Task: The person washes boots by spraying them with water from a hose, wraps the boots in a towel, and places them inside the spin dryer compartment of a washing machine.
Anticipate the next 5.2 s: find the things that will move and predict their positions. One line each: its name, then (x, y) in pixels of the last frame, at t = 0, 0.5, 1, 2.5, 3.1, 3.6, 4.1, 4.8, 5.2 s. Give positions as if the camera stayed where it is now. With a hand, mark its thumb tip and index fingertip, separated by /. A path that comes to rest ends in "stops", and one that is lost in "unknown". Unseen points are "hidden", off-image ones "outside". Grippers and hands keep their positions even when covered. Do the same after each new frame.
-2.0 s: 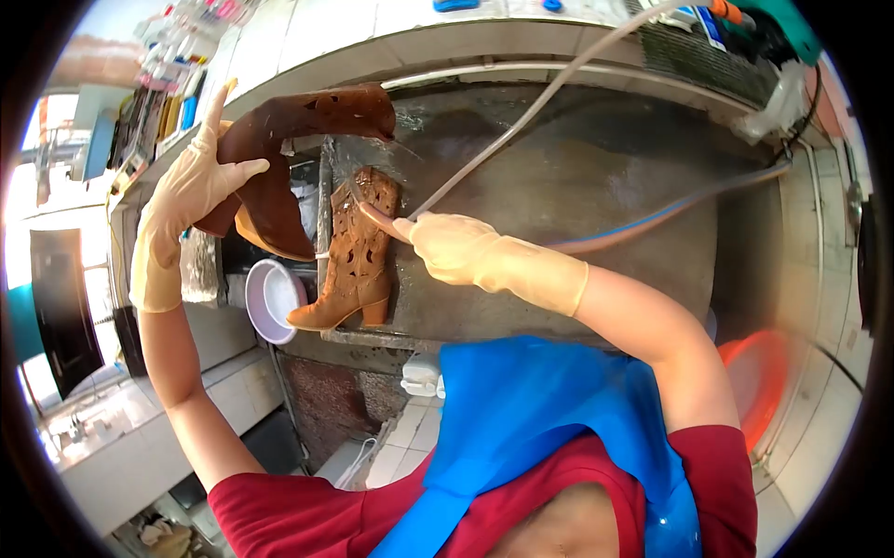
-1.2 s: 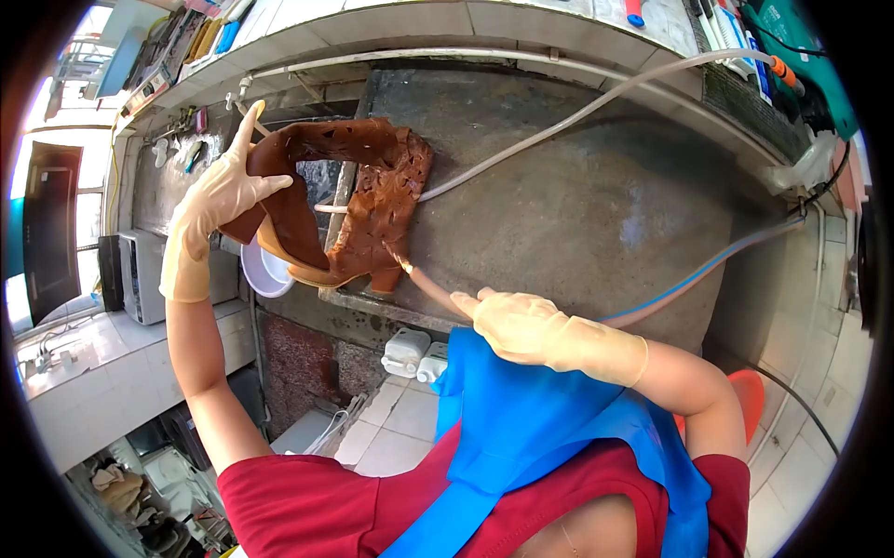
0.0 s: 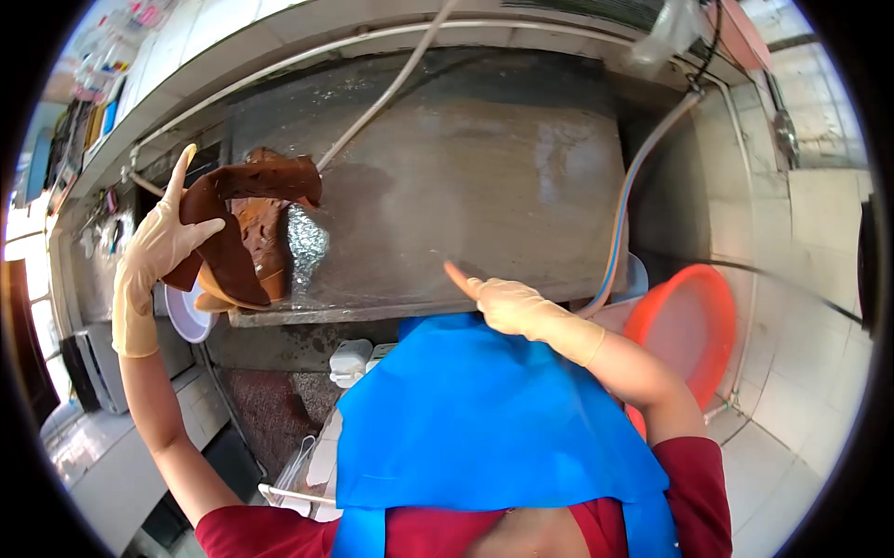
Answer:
brown cut-out leather boot: (232, 220) (243, 162) (230, 169) (375, 106) (297, 117) (266, 134) (301, 130) (377, 90) (447, 88)
brown cut-out leather boot: (261, 244) (261, 244) (261, 244) (261, 244) (261, 244) (261, 244) (258, 236) (169, 200) (207, 192)
pink rubber hose with blue stripe: (603, 293) (661, 301) (581, 242) (538, 244) stops
left hand: (209, 223)/(188, 144) (215, 162)/(199, 78) (200, 185)/(175, 92) (312, 139)/(331, 143) (236, 221)/(228, 218) (226, 218)/(214, 220) (247, 243)/(244, 240) (179, 163)/(171, 170) (211, 177)/(194, 162)
right hand: (498, 307)/(459, 261) (579, 288)/(566, 245) (474, 158)/(486, 131) (419, 121)/(416, 137) (288, 110)/(317, 43) (240, 121)/(263, 34) (304, 118)/(319, 44) (407, 98)/(437, 8) (466, 114)/(507, 49)

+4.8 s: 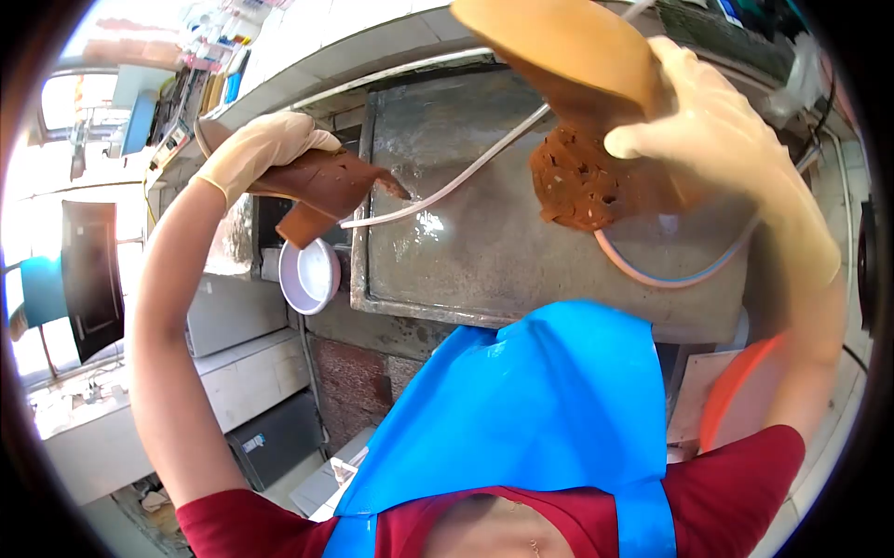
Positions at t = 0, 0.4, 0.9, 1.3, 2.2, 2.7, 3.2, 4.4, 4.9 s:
brown cut-out leather boot: (594, 126) (683, 155) (616, 147) (285, 135) (171, 371) (193, 464) (224, 518) (260, 537) (278, 548)
brown cut-out leather boot: (316, 181) (362, 181) (357, 196) (241, 272) (282, 450) (277, 524) (326, 554) (334, 557) (334, 557)
left hand: (334, 147)/(321, 152) (374, 168)/(351, 148) (364, 184)/(340, 165) (215, 281)/(208, 274) (260, 449)/(266, 459) (265, 536)/(271, 538) outside (279, 537)/(274, 524) (299, 539)/(297, 530)
right hand: (635, 149)/(645, 50) (694, 186)/(721, 122) (666, 165)/(673, 87) (194, 158)/(213, 46) (163, 365)/(154, 357) (192, 457)/(186, 454) (221, 516)/(222, 513) (256, 539)/(264, 540) (271, 554)/(275, 552)

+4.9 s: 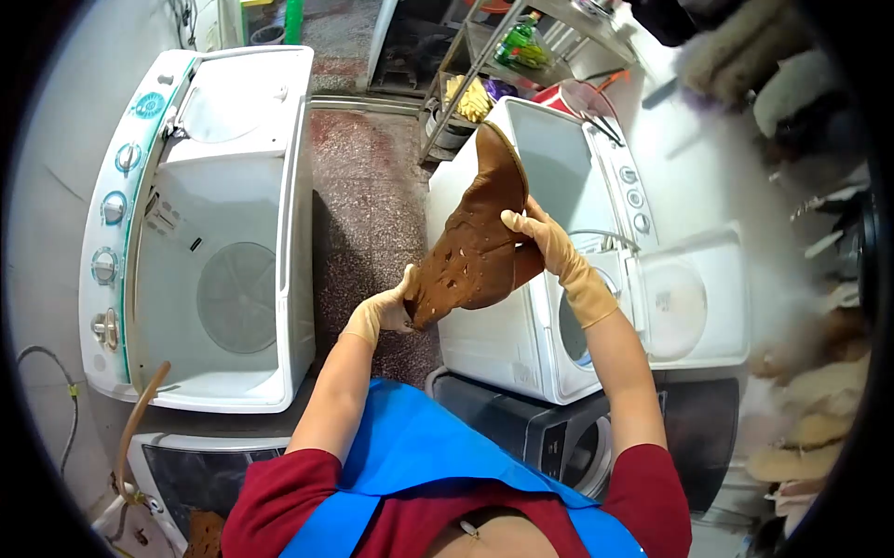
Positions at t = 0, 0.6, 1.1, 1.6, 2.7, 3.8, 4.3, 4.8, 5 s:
brown cut-out leather boot: (478, 244) (443, 248) (501, 265) (490, 256) (201, 481) outside stops
brown cut-out leather boot: (205, 534) (205, 534) (205, 534) (205, 534) (205, 534) outside outside stops
left hand: (411, 266)/(429, 284) (418, 244)/(438, 218) (479, 227)/(471, 206) (462, 224)/(462, 227) (212, 551)/outside unknown
right hand: (508, 217)/(500, 195) (468, 233)/(446, 224) (560, 253)/(494, 229) (519, 226)/(479, 221) (225, 451)/(212, 429) outside outside/(199, 551) outside outside/(189, 552)

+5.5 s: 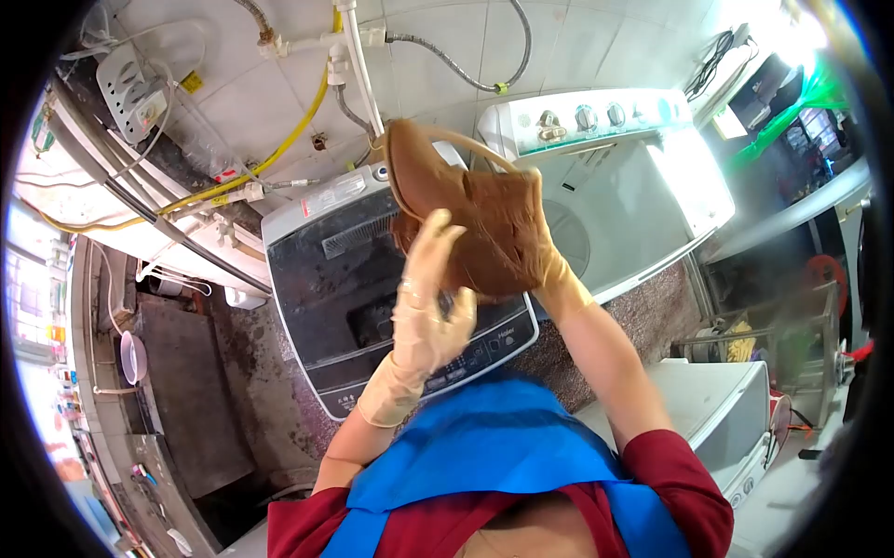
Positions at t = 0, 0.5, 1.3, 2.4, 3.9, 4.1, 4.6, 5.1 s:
brown cut-out leather boot: (472, 223) (436, 246) (551, 192) (759, 450) (756, 449) (751, 450) (736, 465) (745, 458)
white towel: hidden hidden hidden (809, 420) (808, 423) (806, 436) (757, 474) (739, 474)
left hand: (463, 289)/(449, 229) (395, 245)/(406, 237) (534, 139)/(553, 162) (769, 449)/(752, 455) (815, 444)/(812, 450) (812, 460)/(807, 467) (783, 461)/(776, 474) (737, 500)/(735, 501)
right hand: (500, 207)/(476, 183) (478, 185)/(437, 204) (604, 190)/(591, 166) (749, 466)/(746, 454) (746, 449)/(735, 460) (739, 457)/(734, 461) (728, 479)/(723, 483) (747, 464)/(741, 478)

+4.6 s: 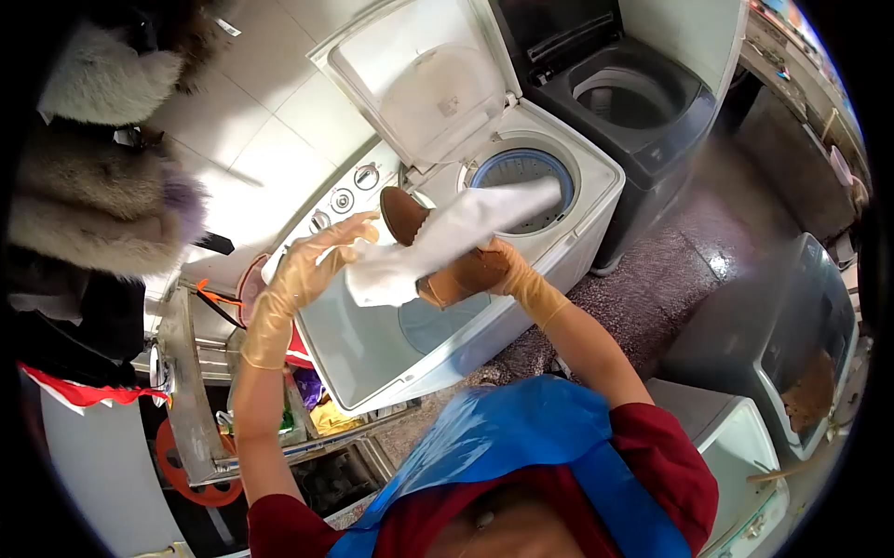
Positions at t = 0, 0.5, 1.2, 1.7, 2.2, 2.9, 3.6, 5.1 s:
brown cut-out leather boot: (454, 265) (466, 277) (452, 206) hidden hidden hidden hidden hidden
white towel: (447, 237) (456, 246) (386, 214) (395, 209) (419, 236) (401, 272) (424, 272) (422, 238)
left hand: (358, 251)/(370, 226) (452, 193)/(442, 193) (216, 130)/(209, 106) (319, 89)/(324, 83) (351, 259)/(344, 247) (299, 295)/(270, 249) (342, 214)/(344, 211) (358, 278)/(366, 264)
right hand: (478, 239)/(449, 234) (456, 264)/(444, 237) (486, 204)/(456, 202) (433, 220)/(407, 202) (413, 235)/(399, 215) (461, 229)/(453, 213) (441, 250)/(427, 230) (440, 239)/(433, 212)

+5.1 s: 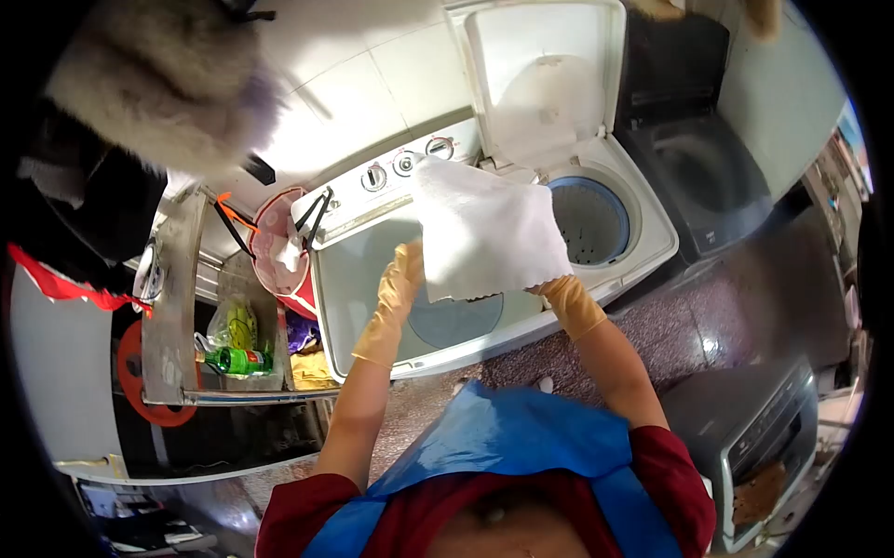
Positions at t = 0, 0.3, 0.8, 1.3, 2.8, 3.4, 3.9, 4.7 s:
white towel: (486, 234) (506, 218) (495, 245) (497, 234) (436, 307) (445, 249) (479, 229) (458, 248)
left hand: (408, 251)/(417, 239) (399, 227)/(407, 218) (405, 163)/(406, 161) (415, 269)/(423, 258) (431, 200)/(445, 209) (319, 289)/(363, 288) (403, 215)/(403, 206) (412, 194)/(420, 160)
right hand: (509, 244)/(509, 214) (547, 203)/(541, 181) (559, 222)/(553, 203) (549, 217)/(541, 199) (461, 319)/(447, 307) (477, 259)/(461, 244) (508, 247)/(492, 234) (518, 268)/(502, 255)

